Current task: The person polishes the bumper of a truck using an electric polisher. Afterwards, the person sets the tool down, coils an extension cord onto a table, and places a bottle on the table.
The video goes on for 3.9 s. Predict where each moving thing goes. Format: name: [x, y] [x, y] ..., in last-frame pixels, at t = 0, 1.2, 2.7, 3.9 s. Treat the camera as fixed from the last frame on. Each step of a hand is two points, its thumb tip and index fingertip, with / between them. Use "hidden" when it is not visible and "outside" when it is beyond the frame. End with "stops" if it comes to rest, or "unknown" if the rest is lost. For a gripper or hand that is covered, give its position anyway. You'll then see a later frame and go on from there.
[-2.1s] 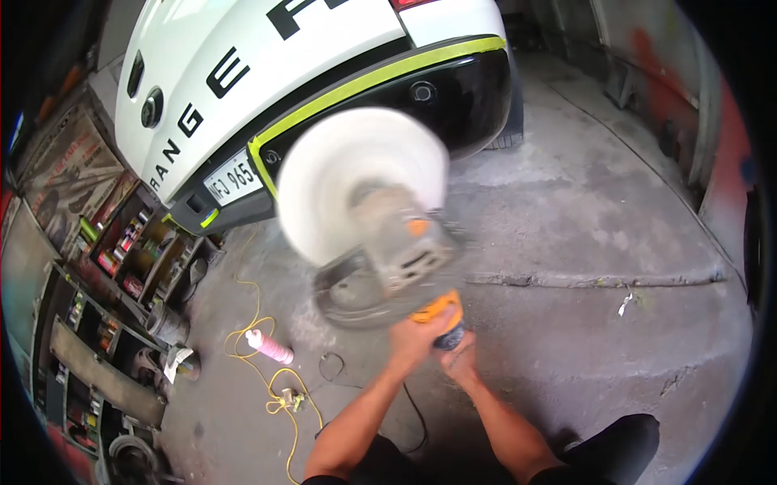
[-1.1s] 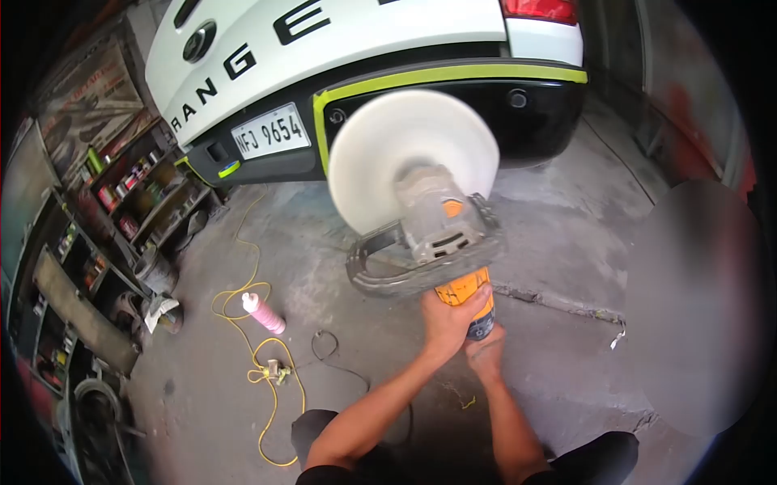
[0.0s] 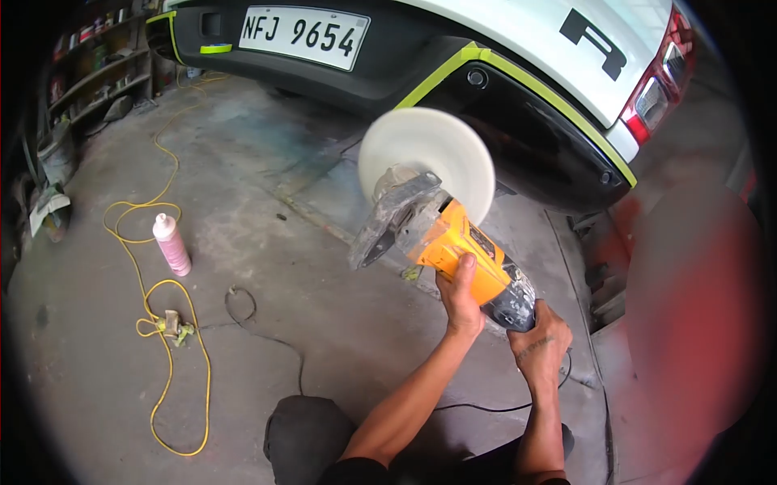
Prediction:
orange electric polisher with white pad: [443, 236] [401, 229] [524, 270] [555, 262]
left hand: [470, 254]/[464, 238] [390, 235]/[419, 223] [566, 299]/[553, 281] [595, 306]/[574, 267]
right hand: [522, 321]/[534, 314] [458, 318]/[474, 285] [556, 362]/[568, 348] [539, 382]/[545, 373]

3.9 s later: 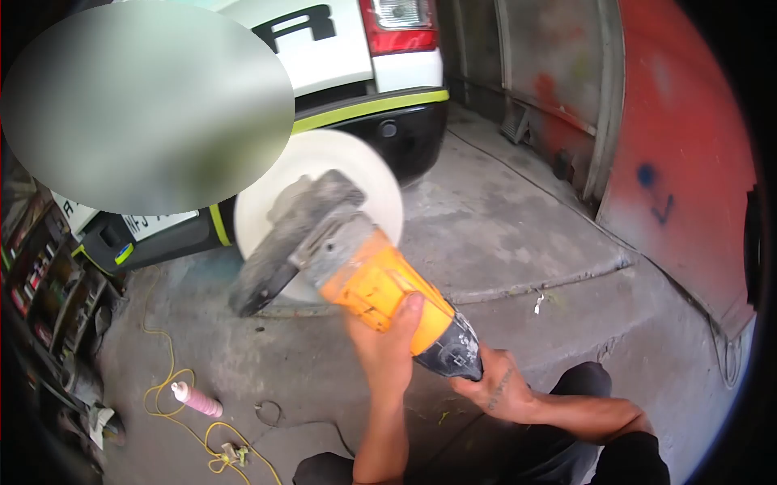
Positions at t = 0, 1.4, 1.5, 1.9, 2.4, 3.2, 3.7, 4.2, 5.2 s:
orange electric polisher with white pad: [362, 273] [499, 219] [508, 204] [516, 206] [529, 173] [461, 261] [410, 323] [153, 371] hidden
left hand: [414, 292]/[375, 266] [529, 247]/[496, 231] [532, 233]/[503, 216] [533, 233]/[506, 218] [542, 197]/[513, 186] [473, 288]/[448, 277] [439, 328]/[409, 316] [163, 376]/[180, 360] unknown
right hand: [452, 373]/[465, 355] [500, 311]/[501, 312] [510, 297]/[512, 300] [519, 297]/[520, 300] [533, 258]/[535, 262] [466, 350]/[465, 354] [471, 362]/[470, 359] [355, 465]/[370, 429] outside/[518, 482]

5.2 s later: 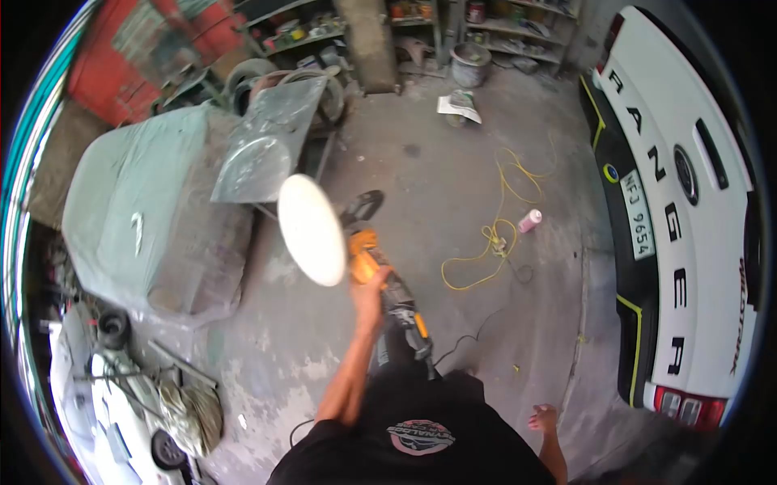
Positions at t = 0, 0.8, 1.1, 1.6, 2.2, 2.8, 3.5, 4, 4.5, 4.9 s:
orange electric polisher with white pad: [358, 252] [252, 159] stops
yellow extension cord: [495, 236] [495, 236] [495, 236] [495, 236] [494, 240] [474, 179] [451, 108] [456, 80] [448, 10] outside
left hand: [383, 265]/[374, 258] [266, 160]/[259, 171] [268, 156]/[261, 171] [378, 248]/[375, 245] [479, 265]/[480, 263] [447, 210]/[441, 211] [212, 49]/[216, 57] [215, 72]/[214, 77] [260, 113]/[262, 111] [282, 142]/[281, 142]
right hand: [534, 402]/[532, 406] [440, 285]/[445, 289] [447, 283]/[450, 288] [508, 264]/[509, 266] [490, 243]/[503, 237] [460, 188]/[465, 190] [463, 104]/[467, 115] [468, 79]/[473, 87] [457, 7]/[459, 14] outside

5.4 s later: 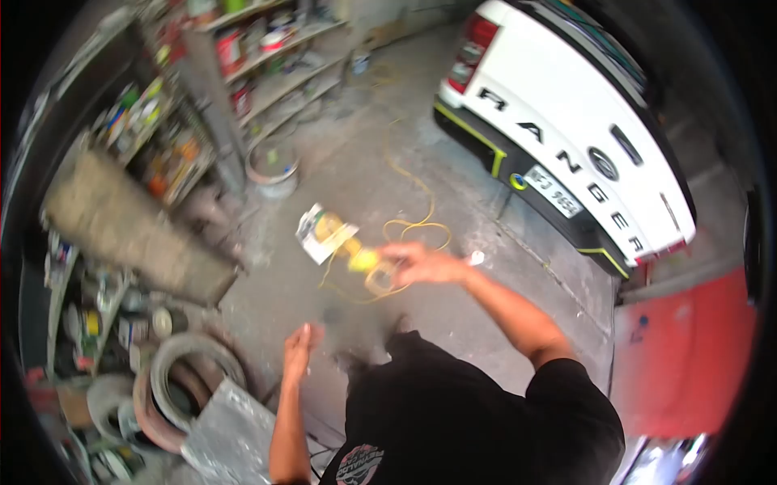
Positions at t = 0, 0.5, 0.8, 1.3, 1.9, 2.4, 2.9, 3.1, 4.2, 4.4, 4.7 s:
yellow extension cord: [376, 261] [490, 225] [525, 211] [605, 244] [520, 207] [535, 118] [604, 188] [588, 209] [419, 7] [448, 37] [413, 54]
left hand: [308, 330]/[315, 331] [480, 242]/[482, 244] [494, 242]/[493, 242] [407, 182]/[415, 188] [479, 194]/[486, 192] [445, 167]/[453, 192] [419, 121]/[424, 123] [416, 118]/[420, 120] [356, 96]/[377, 112] [322, 72]/[338, 74] [304, 61]/[308, 63]
right hand: [396, 280]/[376, 251] [487, 219]/[473, 228] [530, 204]/[520, 215] [651, 242]/[642, 259] [534, 213]/[523, 217] [532, 151]/[526, 158] [655, 266]/[649, 269] [603, 249]/[597, 253] outside outside [413, 9]/[410, 16]

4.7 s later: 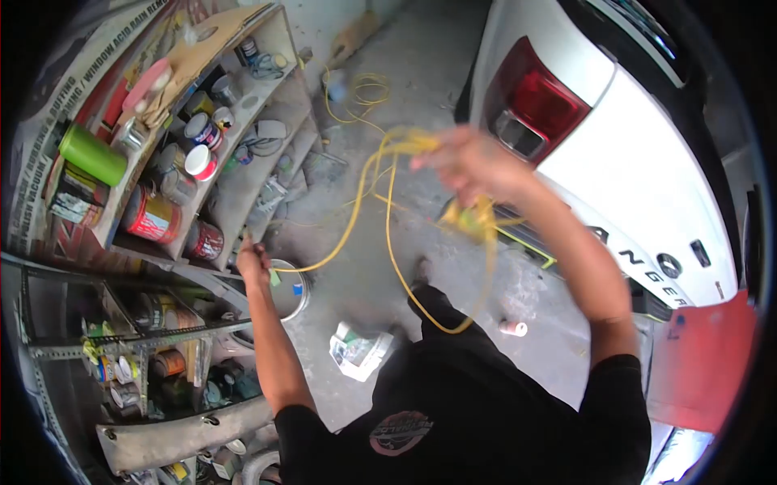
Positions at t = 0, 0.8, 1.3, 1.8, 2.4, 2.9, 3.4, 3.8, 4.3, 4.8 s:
yellow extension cord: [431, 200] [359, 53] outside [402, 18] outside [408, 33] [386, 90] [383, 98] [373, 79] [379, 51]
left hand: [252, 232]/[259, 233] [326, 138]/[341, 151] [324, 53]/[334, 52] [366, 23]/[366, 22] [362, 42]/[365, 48] [362, 73]/[361, 79] [357, 108]/[356, 111] [360, 105]/[360, 109] [344, 79]/[347, 82] [322, 65]/[327, 67]
right hand: [423, 151]/[418, 161] [340, 19]/[348, 28] outside [390, 4]/[390, 9] outside [413, 30]/[415, 33] [375, 90]/[376, 90] [366, 100]/[368, 100] [372, 82]/[372, 84] [388, 50]/[390, 51]

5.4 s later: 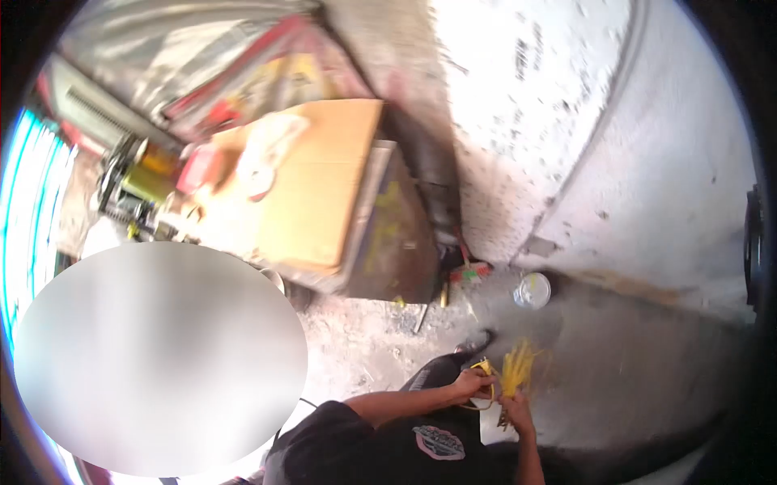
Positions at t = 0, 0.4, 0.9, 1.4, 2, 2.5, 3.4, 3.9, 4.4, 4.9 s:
yellow extension cord: [512, 378] [405, 371] [259, 120] [297, 132] [314, 138] [314, 138] [314, 138] [314, 138] [314, 138] hidden
left hand: [492, 376]/[489, 380] [372, 386]/[380, 388] [309, 382]/[312, 383] [320, 383]/[324, 383] [317, 387]/[322, 388] [282, 394]/[286, 397] [238, 419]/[243, 418] [209, 428]/[213, 428] [234, 427]/[236, 427] [215, 420]/[219, 419]
right hand: [502, 396]/[502, 396] [395, 396]/[406, 393] unknown

